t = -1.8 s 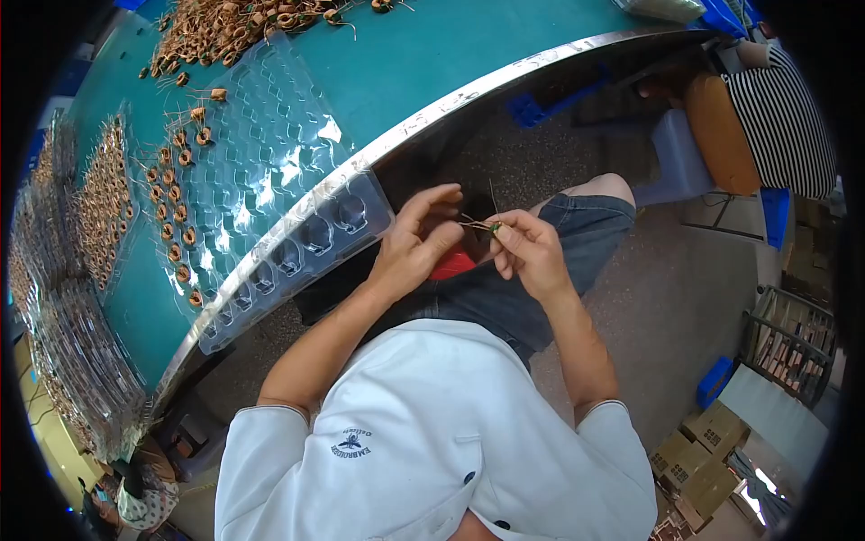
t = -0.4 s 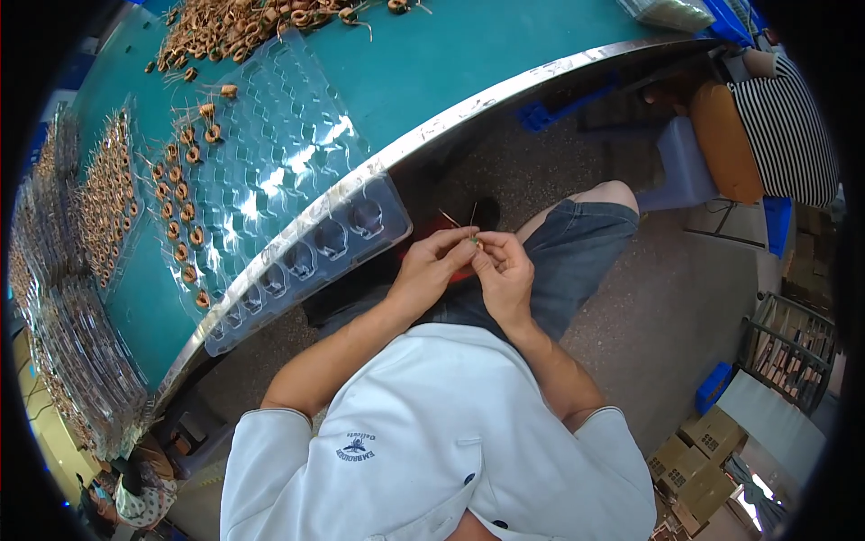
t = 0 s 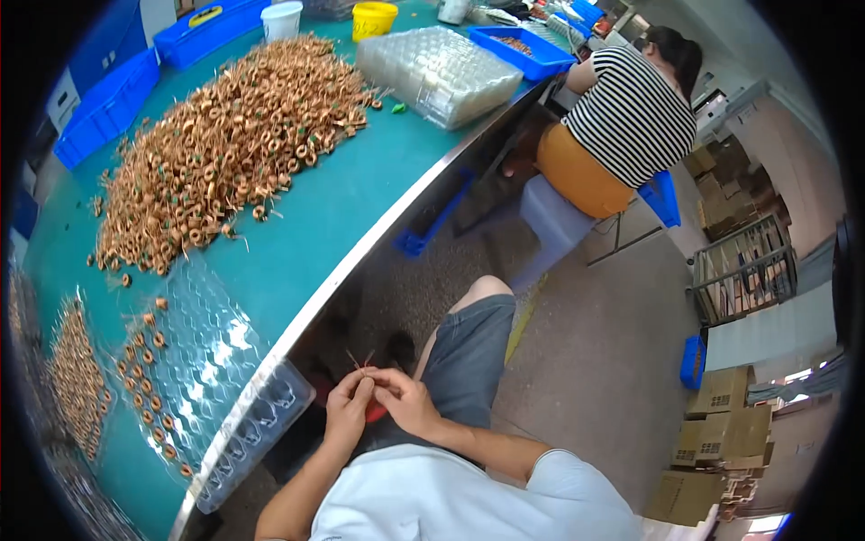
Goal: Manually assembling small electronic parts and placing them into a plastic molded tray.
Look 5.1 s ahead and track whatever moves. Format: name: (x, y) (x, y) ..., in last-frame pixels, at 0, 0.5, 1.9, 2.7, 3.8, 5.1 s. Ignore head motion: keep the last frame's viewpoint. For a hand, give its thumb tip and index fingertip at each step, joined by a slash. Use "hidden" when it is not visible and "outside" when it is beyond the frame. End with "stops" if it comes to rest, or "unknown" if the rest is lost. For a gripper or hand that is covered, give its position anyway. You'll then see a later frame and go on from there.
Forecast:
copper wire coil with leads: (369, 377) (371, 376) (320, 394) (156, 366) stops
left hand: (369, 379)/(376, 373) (371, 384)/(379, 387) (339, 414)/(334, 387) (302, 421)/(300, 410) (365, 381)/(362, 367) (383, 382)/(371, 356)
right hand: (375, 388)/(370, 372) (369, 369)/(362, 362) (329, 380)/(331, 383) (184, 259)/(181, 250) (376, 371)/(371, 364) (387, 357)/(380, 352)

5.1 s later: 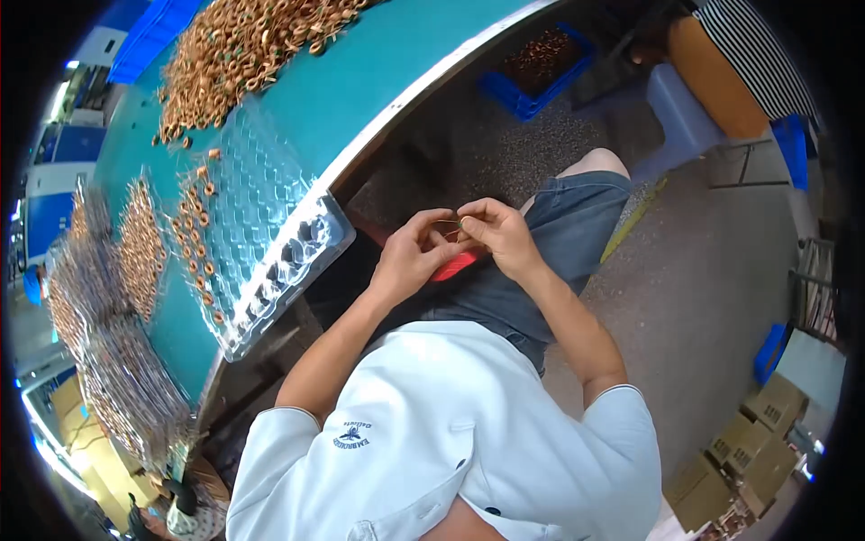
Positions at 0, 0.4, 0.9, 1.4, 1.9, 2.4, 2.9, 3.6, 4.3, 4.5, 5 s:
copper wire coil with leads: (462, 227) (456, 234) (452, 239) (444, 238) (442, 235) (443, 238) (450, 227) (456, 224) (462, 221) (459, 235) (423, 248)
left hand: (455, 248)/(447, 216) (434, 246)/(434, 227) (436, 248)/(433, 238) (430, 243)/(430, 239) (434, 236)/(428, 216) (439, 237)/(437, 232) (452, 225)/(450, 220) (473, 213)/(481, 210) (458, 231)/(458, 227) (459, 251)/(457, 248) (423, 257)/(426, 256)
right hand: (465, 219)/(459, 212) (456, 231)/(453, 225) (450, 248)/(451, 231) (441, 251)/(444, 235) (439, 243)/(444, 229) (442, 251)/(446, 238) (452, 234)/(454, 226) (473, 212)/(468, 202) (449, 200)/(443, 194) (447, 216)/(445, 219) (428, 245)/(422, 237)

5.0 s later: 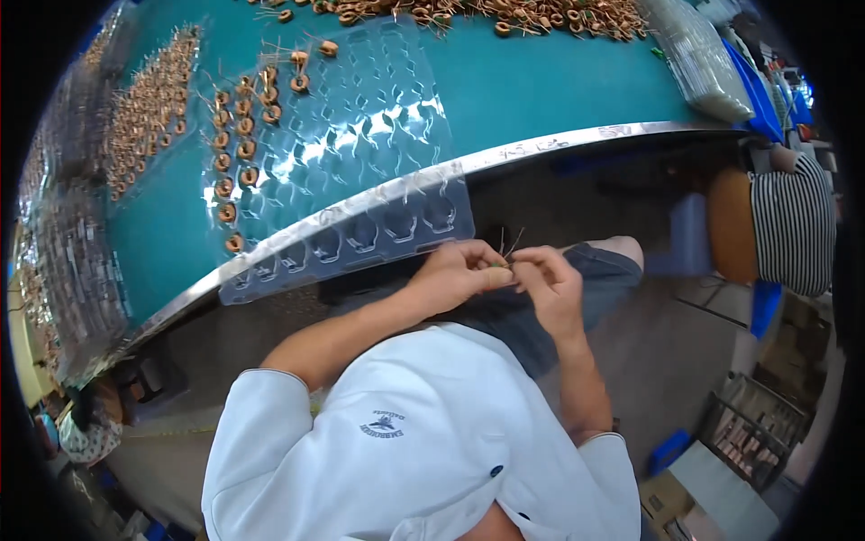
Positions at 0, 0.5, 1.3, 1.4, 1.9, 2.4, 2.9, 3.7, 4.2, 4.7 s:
copper wire coil with leads: (506, 265) (369, 148) (294, 139) stops
copper wire coil with leads: hidden hidden hidden hidden (551, 67) (543, 61) (512, 282) (523, 288) (521, 301) (522, 305)
left hand: (509, 275)/(502, 272) (462, 275)/(473, 243) (444, 271)/(450, 258) (444, 269)/(450, 256) (457, 248)/(466, 237) (493, 274)/(499, 267) (507, 295)/(514, 273) (513, 278)/(511, 279) (516, 291)/(508, 282) (515, 282)/(499, 280)
right hand: (519, 267)/(515, 258) (376, 123)/(378, 133) (445, 39)/(451, 19) (465, 43)/(464, 29) (578, 67)/(585, 52) (546, 68)/(552, 58) (518, 288)/(528, 283) (522, 292)/(521, 287) (515, 307)/(524, 303) (520, 313)/(524, 309)

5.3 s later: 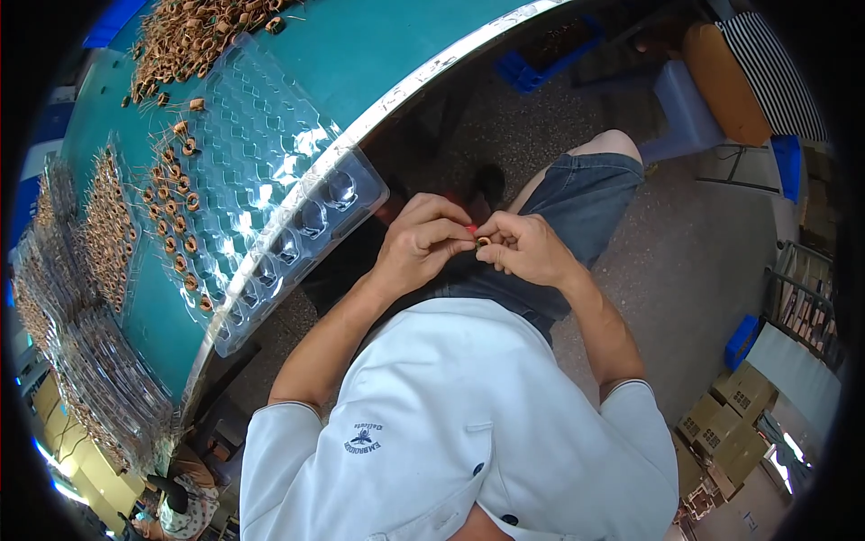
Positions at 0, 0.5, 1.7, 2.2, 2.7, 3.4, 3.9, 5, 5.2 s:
copper wire coil with leads: (484, 241) (498, 224) (478, 246) (498, 250) (406, 227) (195, 161) stops
copper wire coil with leads: (274, 24) (274, 24) (274, 24) (274, 24) (274, 24) (275, 19) (276, 16) (455, 197) (451, 204)
left hand: (470, 246)/(469, 235) (467, 219)/(457, 204) (485, 264)/(484, 258) (493, 263)/(494, 255) (432, 233)/(436, 221) (362, 235)/(362, 218) (364, 232)/(362, 218) (434, 201)/(444, 192) (432, 191)/(445, 182)
right hand: (482, 250)/(482, 240) (486, 231)/(493, 220) (480, 228)/(483, 224) (499, 222)/(500, 225) (433, 215)/(432, 213) (194, 84)/(198, 71) (277, 20)/(282, 4) (460, 187)/(457, 167) (429, 224)/(437, 201)

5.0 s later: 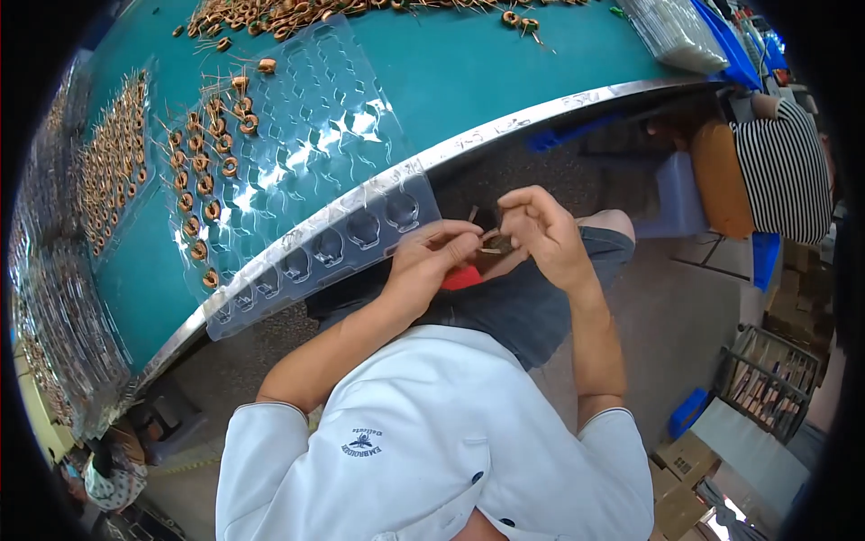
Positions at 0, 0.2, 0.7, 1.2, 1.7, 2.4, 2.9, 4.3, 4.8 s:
copper wire coil with leads: (492, 241) (481, 245) (485, 256) (489, 268) (496, 273) (496, 266) (495, 252) (480, 269) (481, 247)
left hand: (474, 239)/(480, 233) (470, 229)/(480, 224) (480, 248)/(481, 249) (480, 261)/(474, 254) (476, 245)/(476, 252) (485, 254)/(478, 256) (495, 258)/(482, 231) (486, 282)/(484, 274) (475, 260)/(476, 243)
right hand: (501, 233)/(502, 215) (459, 258)/(469, 239) (486, 257)/(489, 245) (486, 271)/(497, 255) (495, 277)/(502, 268) (493, 269)/(497, 259) (497, 254)/(501, 242) (506, 240)/(504, 235) (490, 239)/(487, 245)

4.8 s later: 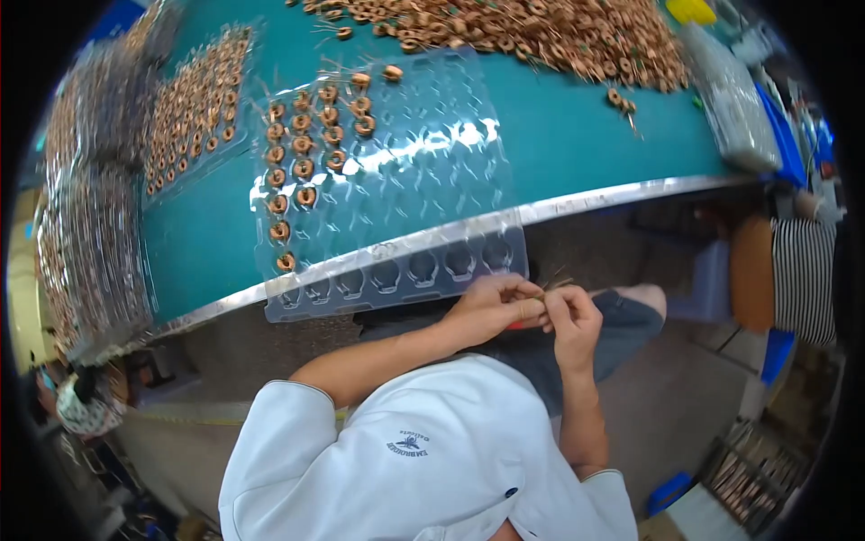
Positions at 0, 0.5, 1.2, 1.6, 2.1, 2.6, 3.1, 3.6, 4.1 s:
copper wire coil with leads: (542, 298) (404, 82) (390, 95) stops
copper wire coil with leads: (627, 105) (627, 105) (632, 102) (632, 184) (556, 303) (552, 323) (555, 321) (551, 327) (556, 319)
left hand: (536, 309)/(539, 293) (504, 289)/(514, 275) (508, 297)/(513, 284) (531, 297)/(537, 266) (551, 319)/(553, 300) (530, 316)/(539, 315) (544, 330)/(543, 314) (530, 322)/(536, 317) (539, 317)/(542, 308)
right hand: (555, 293)/(550, 298) (398, 60)/(410, 69) (611, 105)/(629, 89) (633, 183)/(632, 168) (558, 308)/(560, 296) (557, 319)/(551, 311) (556, 321)/(553, 308) (551, 327)/(548, 319) (550, 323)/(555, 307)

